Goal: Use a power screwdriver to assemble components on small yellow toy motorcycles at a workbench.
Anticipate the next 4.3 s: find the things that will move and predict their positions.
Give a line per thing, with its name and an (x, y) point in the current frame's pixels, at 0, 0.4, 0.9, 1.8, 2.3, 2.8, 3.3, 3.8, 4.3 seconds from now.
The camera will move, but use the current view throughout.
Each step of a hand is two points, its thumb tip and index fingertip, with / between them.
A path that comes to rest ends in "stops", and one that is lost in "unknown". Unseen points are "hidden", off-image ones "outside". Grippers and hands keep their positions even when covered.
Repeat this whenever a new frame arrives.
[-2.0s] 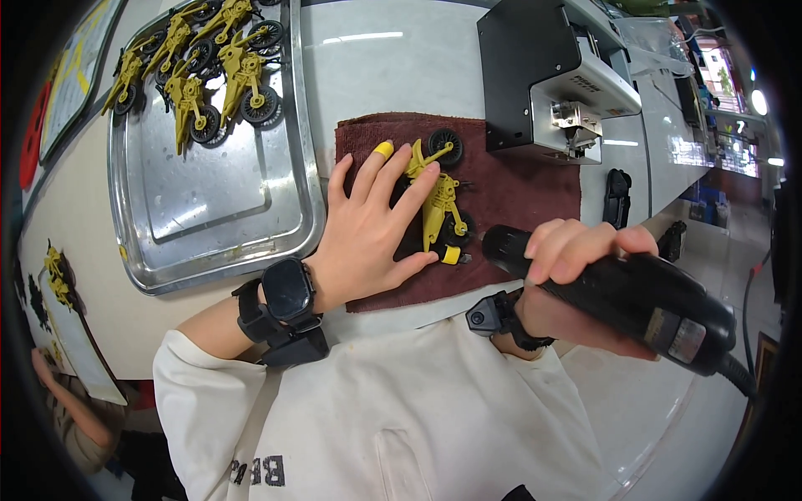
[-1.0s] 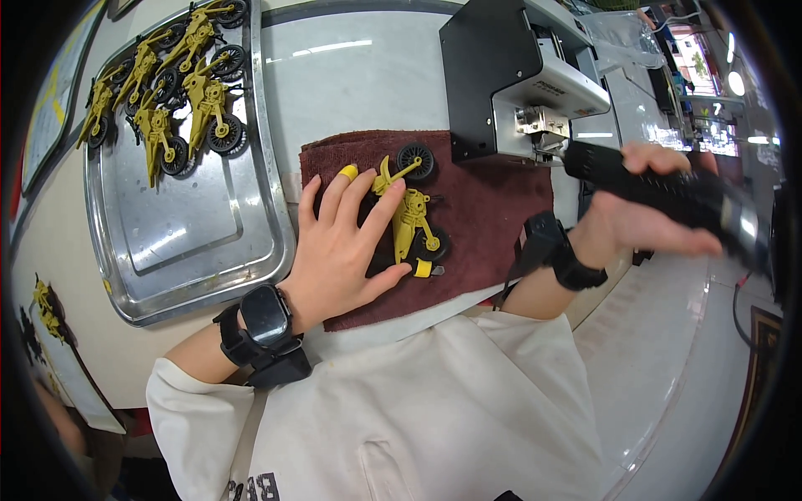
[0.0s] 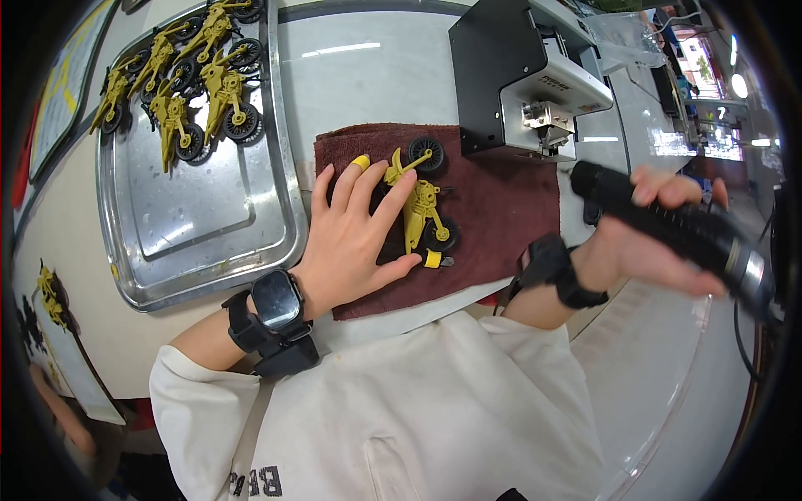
black power screwdriver: (670, 229) (659, 182) (571, 307) (654, 255) (639, 214) (584, 178) (623, 246) (657, 206) (568, 160)
right hand: (714, 318)/(720, 172) (721, 261)/(678, 136) (615, 397)/(597, 233) (700, 346)/(702, 204) (709, 281)/(661, 145) (645, 273)/(558, 114) (655, 339)/(638, 164) (718, 283)/(692, 147) (645, 248)/(535, 80)

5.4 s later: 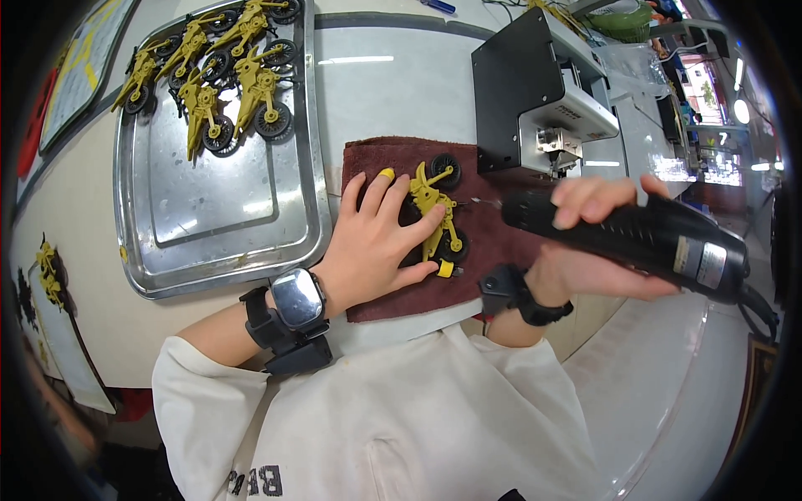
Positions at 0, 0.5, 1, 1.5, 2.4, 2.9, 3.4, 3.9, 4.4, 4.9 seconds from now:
black power screwdriver: (627, 235) (585, 143) (624, 210) (591, 209) (601, 218) (612, 255) (605, 234) (607, 237) (652, 246) (671, 167)
yellow toy motorcycle: (437, 213) (433, 216) (424, 214) (309, 248) (47, 286) (47, 286) (47, 286) (47, 286) hidden hidden
yellow toy motorcycle: (202, 111) (202, 111) (202, 111) (202, 111) (202, 111) (202, 111) (194, 120) (452, 235) (444, 227) (435, 210)
left hand: (429, 264)/(443, 210) (428, 268)/(442, 212) (433, 268)/(444, 210) (304, 350)/(236, 254) unknown
right hand: (680, 296)/(654, 162) (643, 211)/(560, 93) (648, 259)/(610, 141) (555, 198)/(591, 166) (576, 200)/(607, 172) (592, 236)/(615, 212) (581, 218)/(600, 195) (580, 218)/(607, 195) (641, 219)/(666, 201) (648, 138)/(669, 125)

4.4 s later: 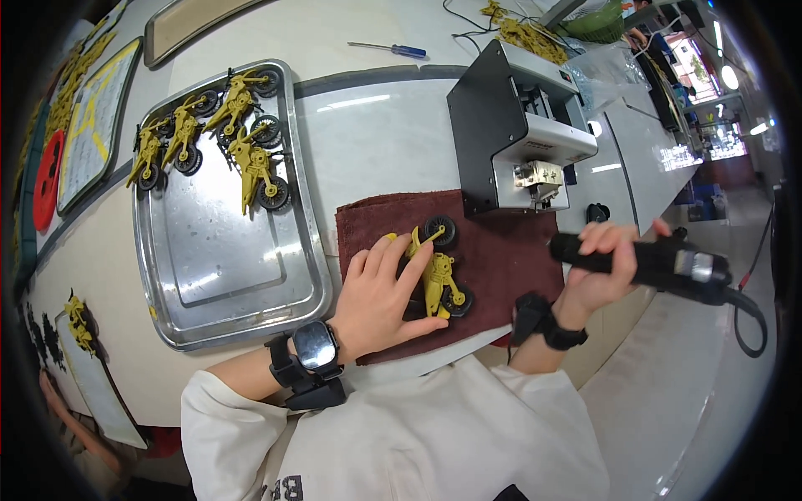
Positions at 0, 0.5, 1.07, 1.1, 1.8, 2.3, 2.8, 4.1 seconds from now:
black power screwdriver: (642, 262) (650, 176) (583, 320) (581, 319) (562, 287) (644, 171) (573, 289) (547, 245)
yellow toy motorcycle: (436, 272) (427, 258) (426, 256) stops
left hand: (438, 318)/(432, 247) (423, 309)/(423, 242) (424, 300)/(425, 240) (424, 300)/(426, 241) (426, 301)/(438, 254) (427, 303)/(433, 258) stops
right hand: (624, 238)/(654, 210) (620, 153)/(643, 130) (538, 312)/(593, 242) (534, 309)/(589, 240) (495, 279)/(546, 240) (621, 146)/(644, 126) (533, 272)/(565, 231) (492, 234)/(544, 182)

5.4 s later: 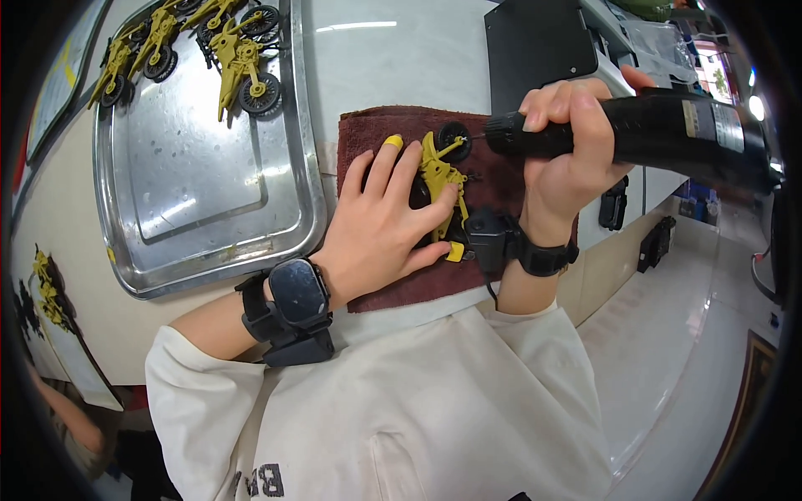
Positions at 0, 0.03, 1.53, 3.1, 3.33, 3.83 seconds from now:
black power screwdriver: (633, 133) (630, 133) (691, 231) (565, 169) (546, 177) (543, 174)
yellow toy motorcycle: (441, 184) (441, 184) (450, 192) (445, 211) hidden hidden
left hand: (441, 245)/(456, 190) (441, 245)/(456, 189) (438, 248)/(461, 197) (431, 257)/(448, 211) (426, 254)/(442, 200) (423, 256)/(441, 197)
right hand: (583, 96)/(624, 60) (584, 96)/(624, 61) (693, 201)/(718, 173) (470, 173)/(521, 126) (455, 169)/(505, 101) (452, 175)/(505, 98)

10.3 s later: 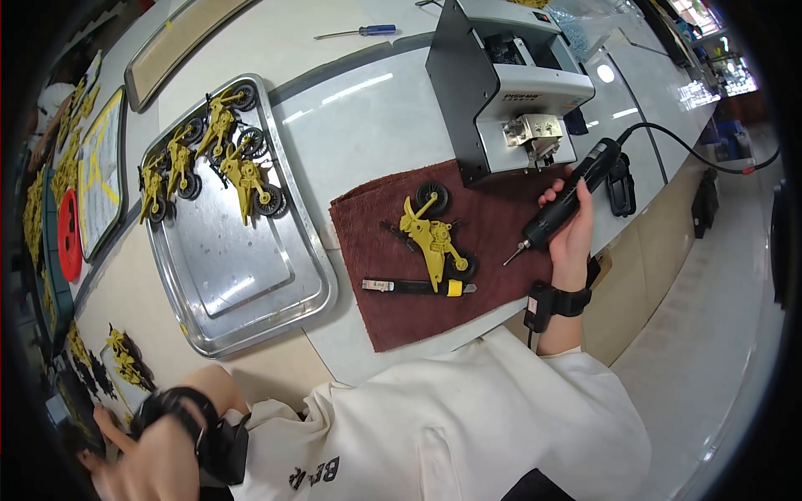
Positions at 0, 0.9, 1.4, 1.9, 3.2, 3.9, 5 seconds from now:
black power screwdriver: (570, 197) (652, 119) (581, 301) (552, 305) (605, 195) (593, 205) (589, 202)
yellow toy motorcycle: (432, 238) (435, 239) (446, 234) (448, 236) (415, 249) hidden hidden
right hand: (582, 181)/(568, 168) (631, 91)/(646, 64) (560, 336)/(598, 211) (478, 311)/(535, 215) (596, 190)/(605, 160) (546, 208)/(576, 152) (534, 213)/(590, 154)

